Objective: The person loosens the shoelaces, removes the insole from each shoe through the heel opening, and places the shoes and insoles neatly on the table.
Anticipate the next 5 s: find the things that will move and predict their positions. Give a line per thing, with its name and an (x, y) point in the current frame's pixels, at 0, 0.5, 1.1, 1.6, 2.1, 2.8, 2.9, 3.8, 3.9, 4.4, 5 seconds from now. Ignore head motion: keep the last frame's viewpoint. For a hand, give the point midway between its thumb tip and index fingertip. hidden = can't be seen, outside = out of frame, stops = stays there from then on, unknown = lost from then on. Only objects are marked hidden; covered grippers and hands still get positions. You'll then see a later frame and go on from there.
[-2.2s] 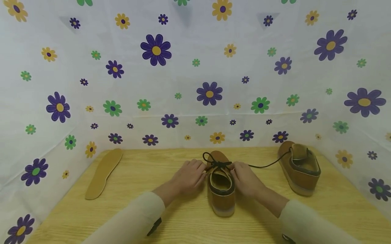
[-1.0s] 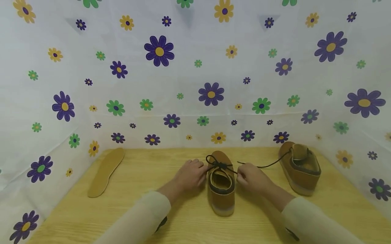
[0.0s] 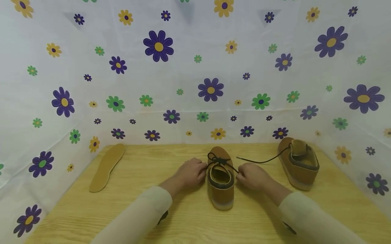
right hand: (232, 173) (233, 175) (234, 178) (227, 167) (224, 166) (228, 169) (228, 169) (230, 170) stops

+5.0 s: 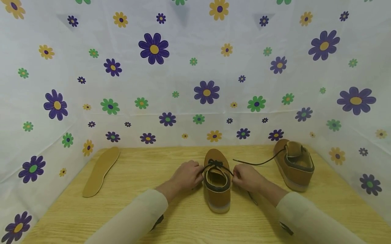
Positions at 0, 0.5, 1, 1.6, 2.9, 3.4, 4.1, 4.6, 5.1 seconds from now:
right hand: (227, 174) (228, 176) (225, 170) (219, 167) (223, 168) (224, 170) (225, 172) (227, 173) (229, 174)

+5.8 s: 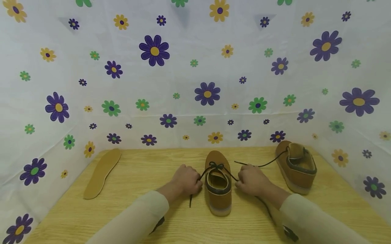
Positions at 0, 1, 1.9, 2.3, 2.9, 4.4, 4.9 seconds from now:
left hand: (192, 178) (206, 164) (208, 163) (207, 163) (204, 162) (200, 164) (200, 166)
right hand: (233, 179) (219, 162) (212, 166) (213, 166) (218, 167) (219, 167) (220, 169)

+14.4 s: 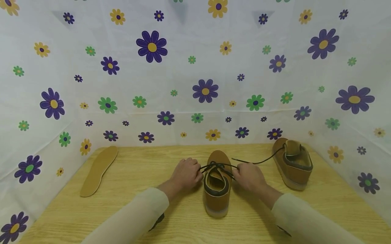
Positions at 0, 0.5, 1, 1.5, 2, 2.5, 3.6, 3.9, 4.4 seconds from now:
left hand: (192, 169) (193, 170) (192, 171) (196, 166) (199, 164) (197, 164) (192, 167) (191, 169) (189, 172)
right hand: (230, 170) (230, 170) (228, 170) (224, 167) (222, 166) (224, 166) (226, 168) (227, 169) (231, 170)

